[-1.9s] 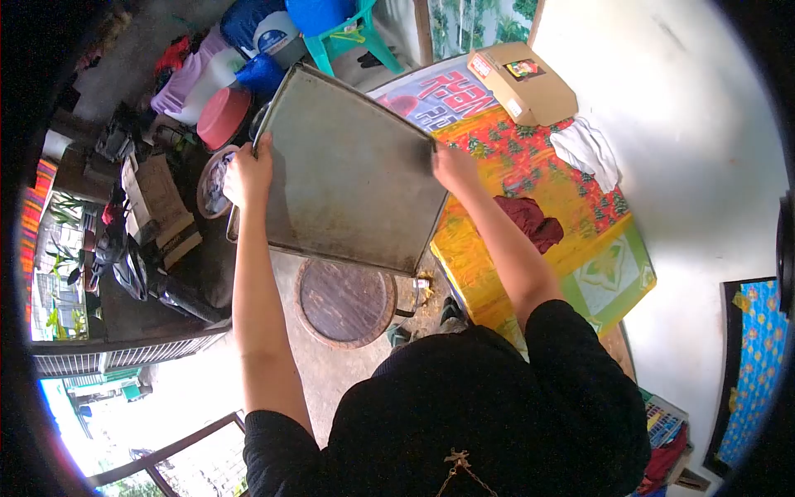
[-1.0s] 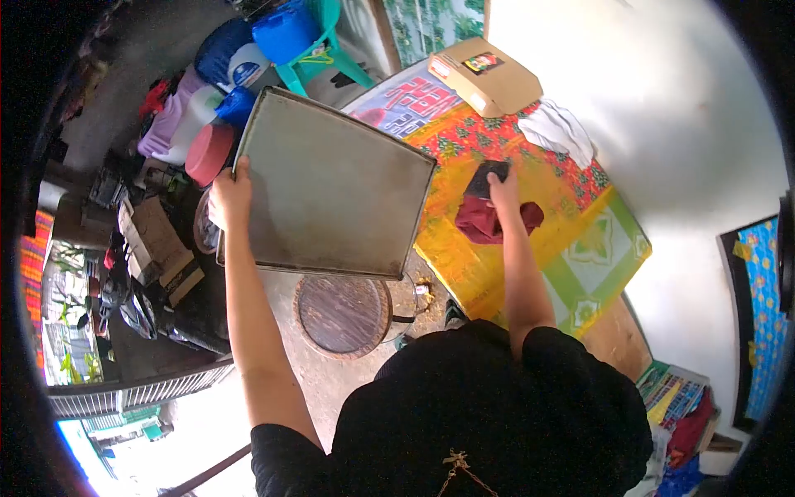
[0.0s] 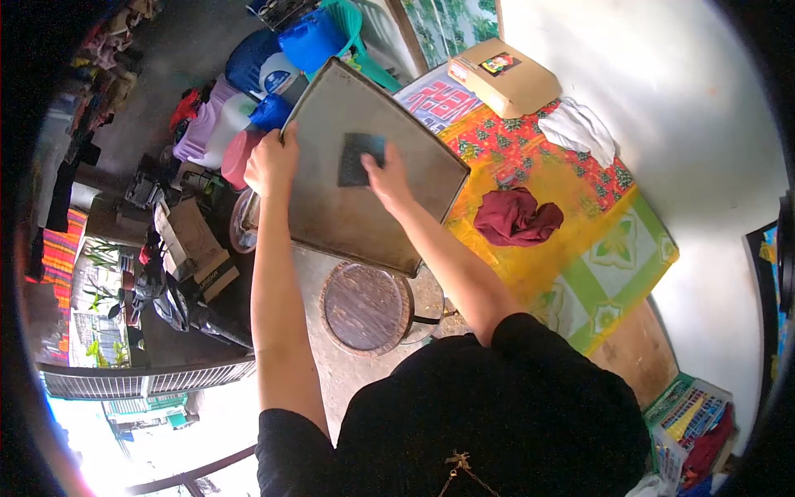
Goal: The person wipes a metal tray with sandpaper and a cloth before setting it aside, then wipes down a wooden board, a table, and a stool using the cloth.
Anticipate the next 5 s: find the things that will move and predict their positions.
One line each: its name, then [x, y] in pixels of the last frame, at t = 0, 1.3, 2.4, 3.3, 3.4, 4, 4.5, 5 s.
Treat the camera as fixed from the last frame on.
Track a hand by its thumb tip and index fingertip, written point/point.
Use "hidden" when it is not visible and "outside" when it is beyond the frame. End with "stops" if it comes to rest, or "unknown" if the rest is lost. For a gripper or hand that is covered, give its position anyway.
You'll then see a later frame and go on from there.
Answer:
metal baking tray: [366, 180] [364, 183] [355, 177] [342, 195] [339, 200] [364, 196] [337, 159] [358, 152]
black sandpaper square: [360, 159] [587, 250] stops
maroon cloth: [517, 217] [516, 220] [449, 187] [401, 312] [403, 316] [486, 152] [469, 193] [470, 200]
left hand: [294, 123]/[280, 139] [275, 138]/[268, 149] [291, 139]/[281, 155] [268, 161]/[260, 174] [268, 162]/[260, 173] [257, 191]/[265, 201] [240, 210]/[258, 209] [263, 227]/[282, 220]
right hand: [365, 158]/[373, 148] [503, 224]/[509, 198] [454, 179]/[464, 159] [399, 299]/[410, 291] [399, 301]/[407, 296] [487, 135]/[506, 124] [484, 171]/[497, 165] [488, 183]/[513, 181]

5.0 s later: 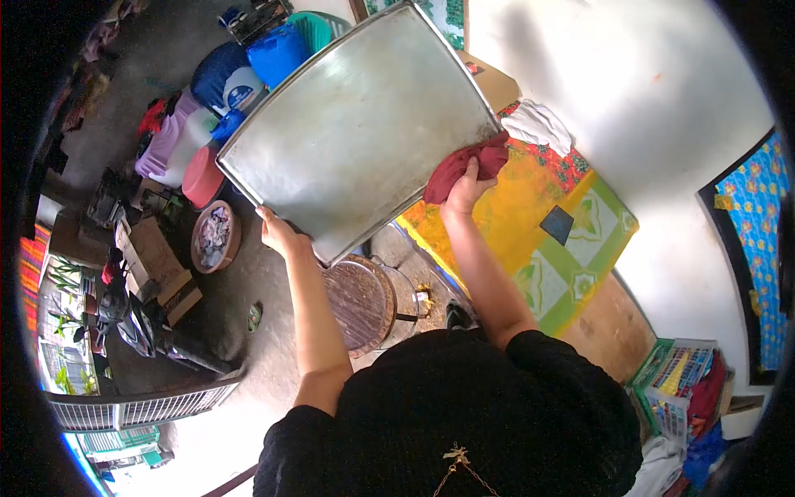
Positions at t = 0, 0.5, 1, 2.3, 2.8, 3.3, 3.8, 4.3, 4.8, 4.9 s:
metal baking tray: [360, 130] [375, 120] [384, 115] [364, 171] [351, 172] [366, 178] [358, 184] [389, 215] [404, 230] [401, 229]
maroon cloth: [465, 168] [467, 161] [397, 282] [319, 159] [443, 209] [501, 194] [451, 167] [411, 248] [351, 154] [343, 147]
left hand: [258, 207]/[276, 201] [281, 207]/[299, 201] [280, 186]/[298, 180] [273, 211]/[293, 215] [269, 203]/[279, 225] [256, 202]/[273, 214] [271, 182]/[313, 168] [318, 224]/[345, 211] [347, 260]/[357, 236] [354, 267]/[359, 239]
right hand: [475, 158]/[493, 158] [479, 148]/[502, 155] [387, 275]/[392, 254] [328, 194]/[312, 161] [449, 213]/[445, 198] [478, 163]/[480, 159] [444, 212]/[438, 201] [392, 302]/[378, 278] [317, 172]/[308, 162] [309, 165]/[300, 158]

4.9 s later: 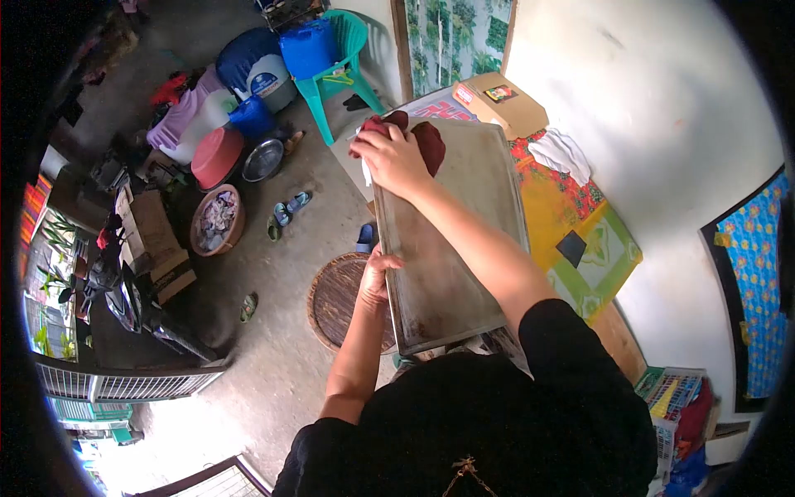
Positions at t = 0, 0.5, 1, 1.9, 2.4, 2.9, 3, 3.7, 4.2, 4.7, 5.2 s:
metal baking tray: [450, 230] [385, 219] [358, 202] [412, 185] [439, 219] [390, 291] [412, 307] [549, 381] [595, 396] [554, 430] [565, 455]
maroon cloth: [407, 142] [424, 170] [451, 209] [506, 221] [512, 170] [527, 259] [521, 263] stops
left hand: [399, 262]/[406, 235] [369, 257]/[367, 232] [305, 245]/[327, 227] [337, 229]/[342, 230] [343, 242]/[341, 258] [313, 308]/[307, 319] [330, 316]/[322, 324] [438, 388]/[433, 384] [505, 456]/[509, 437] [473, 466]/[475, 456] [532, 455]/[525, 456]
right hand: [368, 153]/[360, 145] [428, 181]/[431, 173] [460, 228]/[458, 217] [500, 215]/[494, 187] [526, 149]/[522, 141] [506, 270]/[533, 251] [490, 291]/[500, 273] [601, 353]/[585, 342] [634, 380]/[624, 369] [606, 418]/[606, 412] [594, 431]/[596, 427]

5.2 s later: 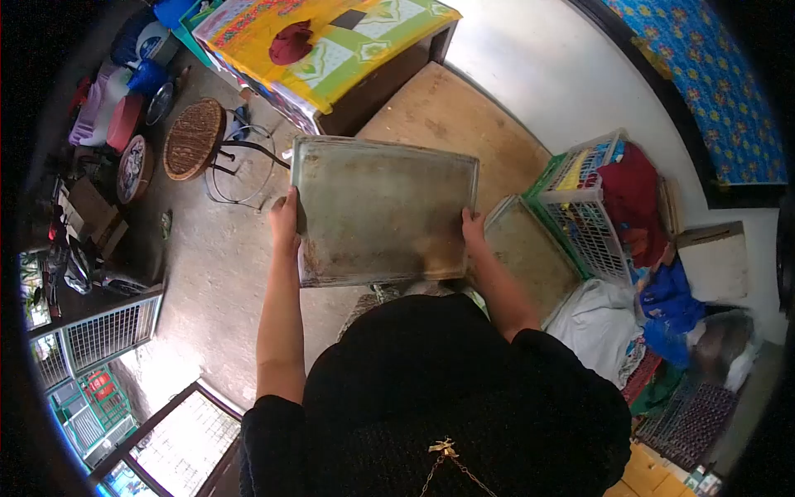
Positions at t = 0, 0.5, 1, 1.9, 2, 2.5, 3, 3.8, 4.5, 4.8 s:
metal baking tray: [385, 211] [508, 250] [522, 265] [515, 155] stops
maroon cloth: [291, 43] [291, 43] [291, 43] [291, 43] [291, 43] [291, 43] [291, 43] [399, 80] [531, 155] [456, 139]
left hand: [294, 185]/[300, 199] [469, 211]/[455, 208] [507, 231]/[489, 219] [445, 196]/[459, 200] [425, 176]/[447, 174] [328, 175]/[320, 153] [310, 53]/[290, 53] [393, 105]/[394, 71] [347, 87]/[336, 65] [350, 86]/[335, 67]
right hand: [464, 207]/[475, 209] [548, 274]/[543, 284] [560, 296]/[551, 302] [447, 209]/[445, 194] [434, 187]/[435, 169] [385, 100]/[360, 113] [360, 95]/[372, 78] [410, 62]/[409, 61] [529, 151]/[548, 153] [449, 141]/[458, 133]

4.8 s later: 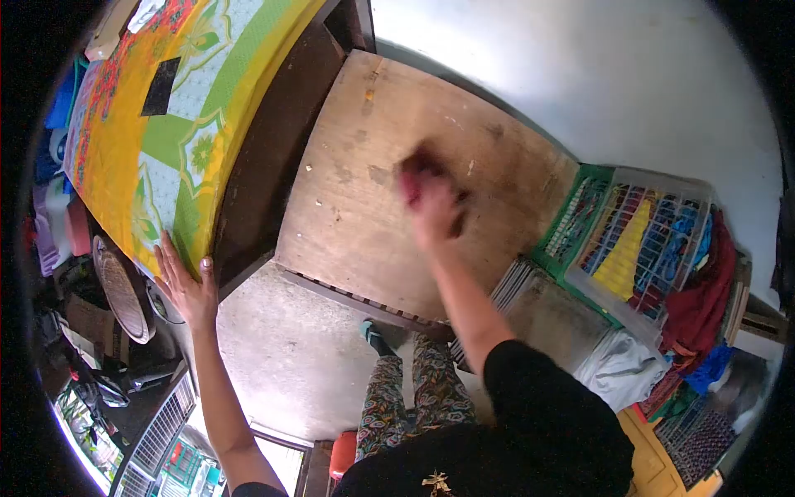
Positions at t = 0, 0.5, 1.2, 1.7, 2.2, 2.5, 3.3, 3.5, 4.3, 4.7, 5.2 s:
maroon cloth: [429, 186] [377, 195] [316, 191] [322, 170] [323, 164] [300, 326] [326, 233] [334, 156] [542, 153] [489, 230] [313, 333]
right hand: [418, 194]/[430, 177] [374, 195]/[380, 181] [304, 194]/[308, 175] [320, 165]/[319, 148] [305, 173]/[316, 162] [294, 322]/[277, 318] [322, 253]/[301, 241] [337, 161]/[320, 149] [541, 168]/[556, 162] [480, 253]/[496, 240] [321, 333]/[314, 322]

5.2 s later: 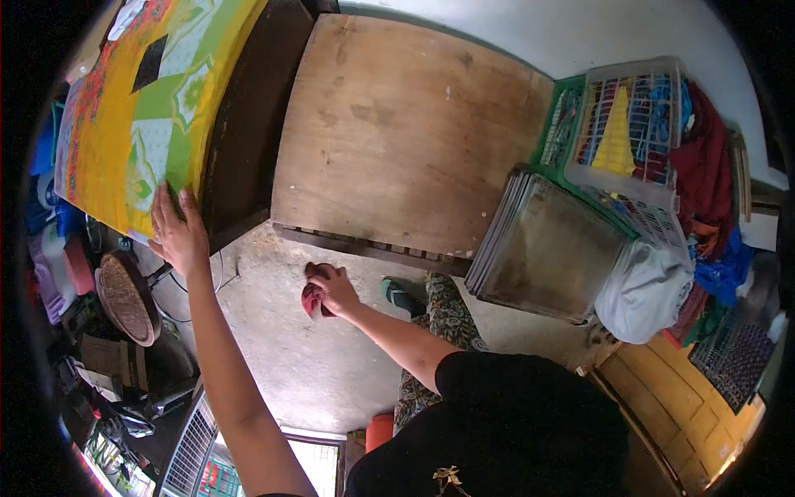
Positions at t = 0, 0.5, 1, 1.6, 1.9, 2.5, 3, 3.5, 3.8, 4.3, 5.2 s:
maroon cloth: [319, 291] [481, 112] [333, 225] [456, 234] [302, 300] [276, 300] [284, 237] [511, 145] [528, 115] [339, 38] outside
left hand: [184, 191]/[162, 182] [185, 190]/[163, 182] [183, 193]/[163, 183] [185, 190]/[162, 184] [185, 191]/[161, 185] [186, 190]/[161, 183] [185, 192]/[161, 184] [185, 193]/[162, 180] [185, 189]/[163, 178] [185, 193]/[160, 182] [167, 226]/[128, 206]
right hand: [327, 287]/[318, 275] [471, 131]/[481, 118] [354, 228]/[342, 218] [435, 261]/[447, 250] [313, 282]/[300, 276] [270, 293]/[266, 289] [290, 253]/[281, 249] [485, 140]/[511, 154] [522, 94]/[541, 111] [322, 70]/[319, 65] outside

